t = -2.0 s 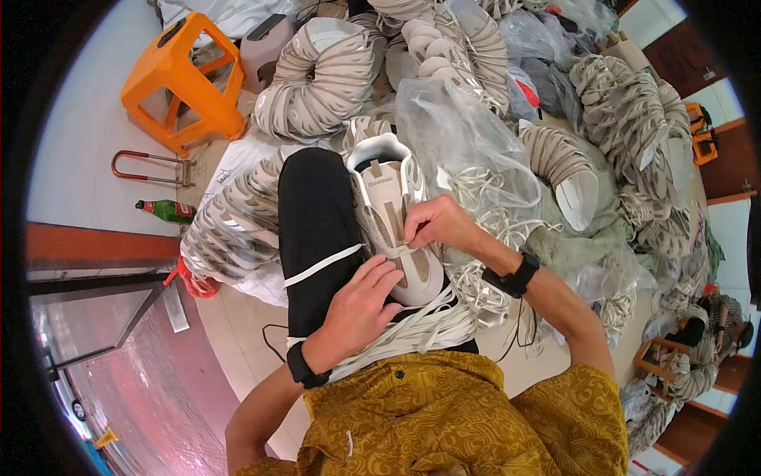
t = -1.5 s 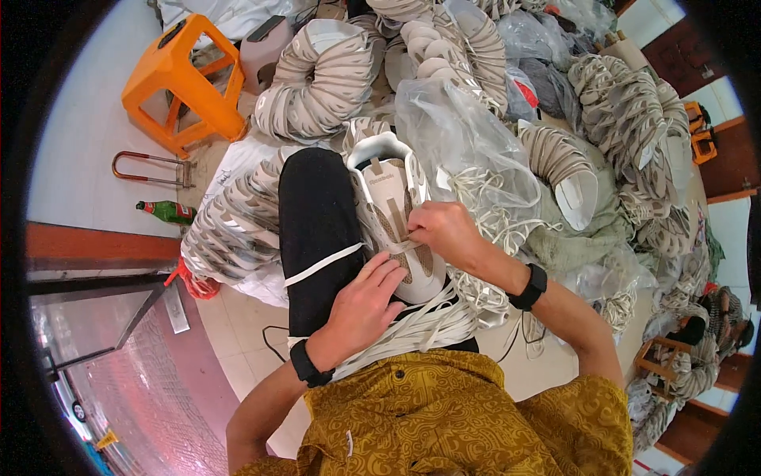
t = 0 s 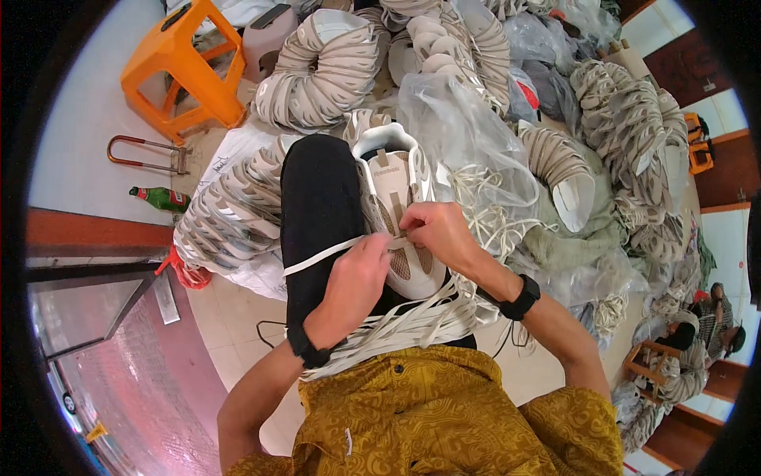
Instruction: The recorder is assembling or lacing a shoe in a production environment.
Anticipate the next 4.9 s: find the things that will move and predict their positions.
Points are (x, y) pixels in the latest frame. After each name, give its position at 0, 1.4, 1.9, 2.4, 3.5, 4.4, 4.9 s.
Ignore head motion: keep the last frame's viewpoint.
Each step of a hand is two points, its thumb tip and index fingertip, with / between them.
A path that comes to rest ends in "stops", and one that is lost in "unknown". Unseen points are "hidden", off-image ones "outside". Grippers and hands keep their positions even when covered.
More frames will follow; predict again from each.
flat cream shoelace: (398, 242) (408, 223) (407, 218) (382, 252) (411, 224) (564, 285) (649, 430)
left hand: (393, 267)/(395, 244) (401, 239)/(394, 236) (393, 232)/(389, 229) (316, 300)/(325, 274) unknown
right hand: (414, 233)/(408, 224) (416, 225)/(417, 219) (405, 228)/(402, 212) (378, 348)/(366, 338) (670, 157)/(664, 138) unknown

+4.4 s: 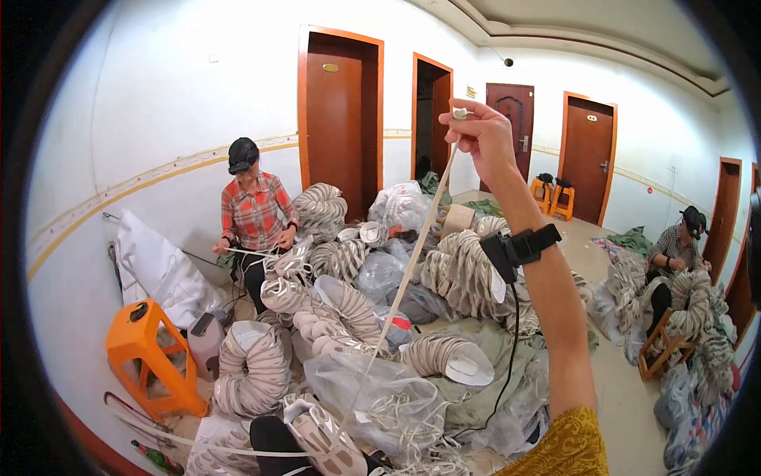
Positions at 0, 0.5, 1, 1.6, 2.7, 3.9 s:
flat cream shoelace: (345, 426) (342, 438) (288, 405) (284, 426) (291, 438) (293, 450)
right hand: (454, 120)/(450, 103) (341, 242)/(325, 222) (276, 375)/(263, 356) (289, 414)/(275, 388) (295, 423)/(293, 421) (315, 410)/(312, 410)

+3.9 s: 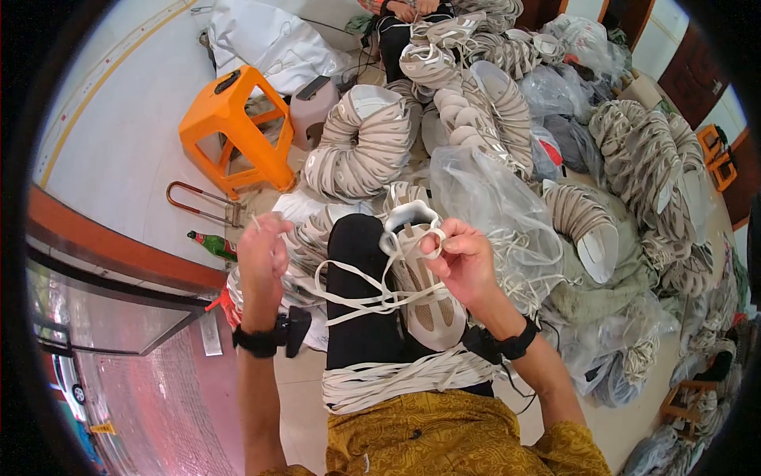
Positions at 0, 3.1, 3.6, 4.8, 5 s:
flat cream shoelace: (386, 295) (386, 380) (411, 297) (406, 307) (411, 307)
left hand: (283, 218)/(292, 215) (50, 210)/(62, 198) (385, 288)/(401, 288) (399, 288)/(426, 296) (418, 293)/(411, 287)

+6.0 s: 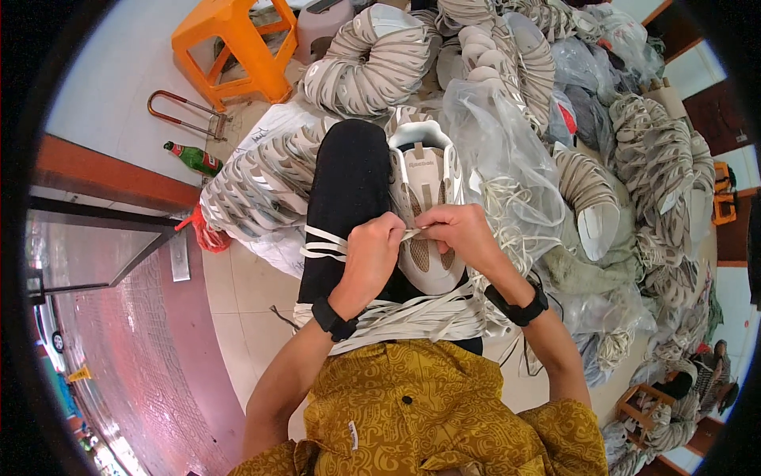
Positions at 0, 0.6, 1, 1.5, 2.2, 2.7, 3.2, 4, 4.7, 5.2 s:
flat cream shoelace: (411, 233) (417, 233) (416, 226) (411, 231) (409, 234) (410, 232) (409, 233) (413, 232) (415, 232) (436, 224)
left hand: (397, 229)/(397, 233) (409, 233)/(406, 232) (402, 225)/(414, 206) (400, 242)/(395, 222) (395, 238)/(384, 226) (398, 237)/(388, 227) (397, 235)/(388, 226) (397, 231)/(393, 224) (405, 238)/(399, 226) (396, 214)/(399, 222)
right hand: (428, 234)/(421, 228) (425, 230)/(421, 228) (432, 220)/(428, 215) (421, 225)/(418, 219) (408, 218)/(404, 212) (414, 225)/(413, 219) (416, 220)/(414, 215) (420, 223)/(416, 215) (426, 216)/(425, 211) (472, 240)/(469, 222)

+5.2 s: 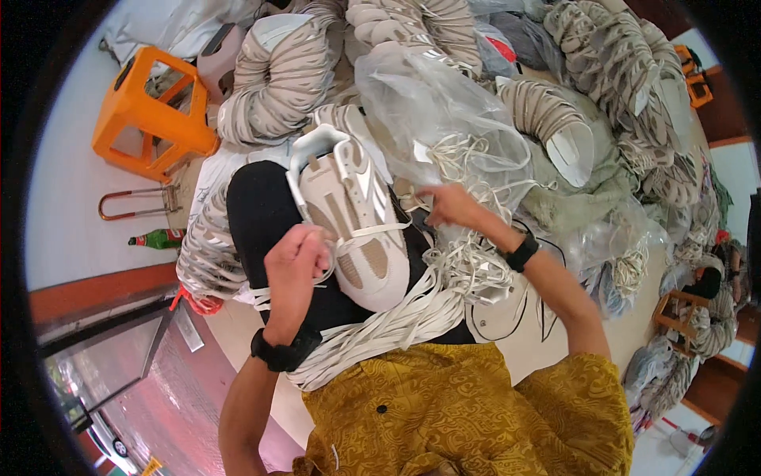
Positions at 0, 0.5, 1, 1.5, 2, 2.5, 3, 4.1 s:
beige and white sneaker upper: (353, 217) (365, 207) (357, 208) (355, 211) stops
flat cream shoelace: (369, 232) (405, 214) (453, 185) (448, 225) (384, 219) stops
left hand: (322, 241)/(331, 245) (360, 230)/(365, 234) (354, 221)/(357, 229) (352, 219)/(357, 229) (362, 208)/(362, 221) (365, 220)/(364, 234) (369, 217)/(366, 224) (376, 223)/(377, 230)
right hand: (429, 222)/(420, 203) (447, 183)/(442, 186) (654, 111)/(643, 94) unknown

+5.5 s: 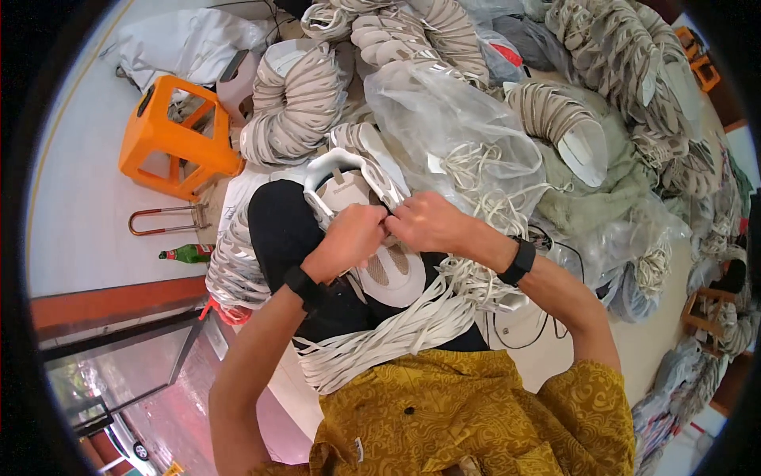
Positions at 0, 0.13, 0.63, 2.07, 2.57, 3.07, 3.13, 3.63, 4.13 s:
flat cream shoelace: (385, 232) (387, 229) (373, 233) (380, 229) (328, 230) (299, 180) (307, 184) (350, 216) (387, 207)
left hand: (382, 227)/(380, 234) (383, 226)/(378, 231) (360, 222)/(368, 219) (378, 228)/(382, 216) (220, 143)/(238, 145) (176, 112)/(189, 108) (186, 133)/(186, 123) (415, 317)/(414, 284) (397, 320)/(402, 297)
right hand: (401, 231)/(405, 226) (400, 229)/(403, 224) (377, 235)/(381, 228) (375, 211)/(377, 211) (365, 222)/(354, 208) (333, 198)/(326, 203) (337, 193)/(335, 203) (293, 99)/(297, 104) unknown

